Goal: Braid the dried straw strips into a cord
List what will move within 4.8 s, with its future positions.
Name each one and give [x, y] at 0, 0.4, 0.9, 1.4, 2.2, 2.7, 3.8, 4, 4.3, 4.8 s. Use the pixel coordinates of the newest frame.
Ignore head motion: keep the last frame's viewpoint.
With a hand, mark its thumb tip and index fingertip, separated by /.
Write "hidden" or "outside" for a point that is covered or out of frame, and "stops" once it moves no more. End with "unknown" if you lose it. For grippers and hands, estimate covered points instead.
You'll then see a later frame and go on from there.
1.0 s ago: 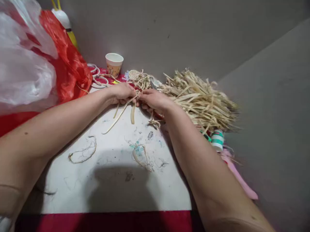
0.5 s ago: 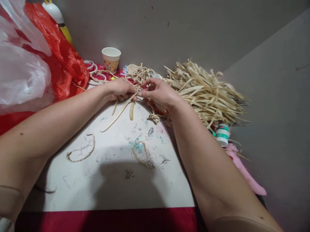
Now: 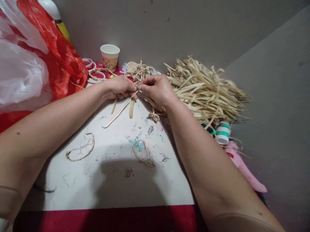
braided straw cord: [137, 88] [136, 88] [137, 88] [139, 88] [138, 89] [138, 89] [149, 99] [140, 88] [141, 88] [138, 91]
right hand: [136, 88]/[138, 88] [137, 88]/[137, 86] [137, 88]/[137, 87] [140, 83]/[143, 85] [134, 93]/[141, 95] [136, 91]/[141, 95] [141, 92]/[150, 90] [141, 90]/[145, 90] [139, 90]/[146, 90] [138, 94]/[143, 95]

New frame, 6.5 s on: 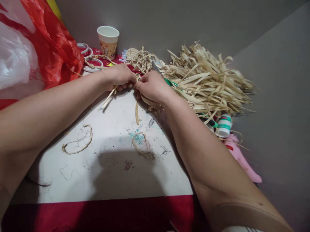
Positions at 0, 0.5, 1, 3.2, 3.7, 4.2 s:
left hand: [138, 84]/[132, 84] [137, 82]/[133, 82] [137, 81]/[136, 86] [140, 69]/[140, 70] [141, 85]/[137, 82] [136, 86]/[134, 88]
right hand: [134, 84]/[137, 86] [134, 78]/[141, 88] [133, 78]/[140, 84] [140, 81]/[145, 80] [138, 82]/[141, 84] [136, 86]/[138, 88]

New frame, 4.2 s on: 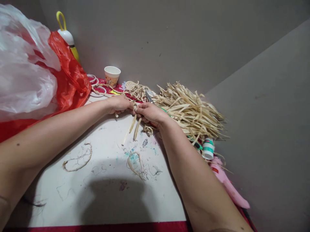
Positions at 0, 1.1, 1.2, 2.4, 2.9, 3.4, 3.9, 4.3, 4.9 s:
left hand: [134, 111]/[133, 113] [136, 111]/[129, 108] [135, 111]/[129, 108] [135, 112]/[132, 112] [135, 114]/[132, 116] [131, 98]/[131, 99] [133, 110]/[132, 112] stops
right hand: [134, 111]/[135, 113] [131, 115]/[130, 119] [130, 117]/[132, 121] [132, 108]/[137, 111] [132, 109]/[137, 109] [134, 108]/[134, 109] [133, 110]/[133, 114] [135, 113]/[133, 116] [134, 113]/[137, 119]

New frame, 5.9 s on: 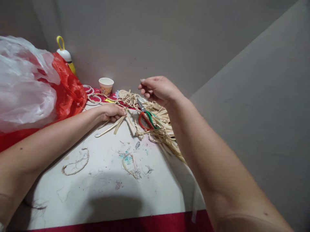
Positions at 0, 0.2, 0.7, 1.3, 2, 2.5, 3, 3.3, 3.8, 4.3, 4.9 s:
single dried straw strip: hidden hidden hidden hidden [216, 64] [149, 150] [153, 147] [155, 148] [161, 123] [176, 103] [179, 102]
right hand: [140, 81]/[141, 89] [165, 57]/[163, 69] [197, 112]/[194, 109] [198, 109]/[196, 111] [202, 79]/[194, 78] [187, 145]/[176, 137] [161, 132]/[165, 137] [160, 132]/[161, 136] [169, 107]/[169, 108] [192, 82]/[198, 83] [191, 79]/[189, 80]

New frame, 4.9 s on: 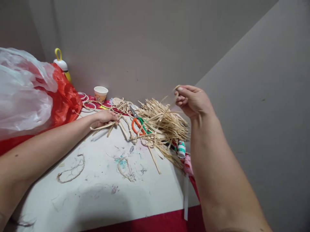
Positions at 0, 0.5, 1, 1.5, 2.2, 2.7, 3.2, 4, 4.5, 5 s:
single dried straw strip: [166, 110] [173, 110] [183, 102] [172, 111] [171, 98] [165, 111] [159, 120] [158, 110] [129, 140] [134, 142]
right hand: [173, 91]/[173, 92] [180, 96]/[181, 95] [200, 80]/[191, 83] [173, 102]/[174, 103] [193, 86]/[185, 91] [172, 98]/[171, 97] [160, 125]/[164, 128] [159, 103]/[159, 103] [127, 121]/[128, 119] [130, 119]/[131, 117]

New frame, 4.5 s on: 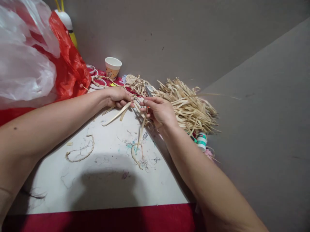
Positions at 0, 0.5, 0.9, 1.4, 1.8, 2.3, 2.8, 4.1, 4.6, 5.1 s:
braided straw cord: [135, 99] [134, 98] [134, 98] [134, 100] [134, 99] [134, 99] [133, 99] [133, 99] [140, 114] [141, 121]
single dried straw strip: [143, 124] [150, 127] [141, 123] [146, 135] [146, 134] [146, 133] [147, 118] [140, 112] hidden hidden
right hand: [143, 101]/[145, 99] [147, 99]/[149, 96] [135, 103]/[135, 100] [134, 104]/[134, 105] [135, 103]/[134, 102] [134, 102]/[136, 104] [131, 103]/[133, 108] [131, 102]/[136, 106] [133, 102]/[142, 104] [134, 104]/[140, 104]

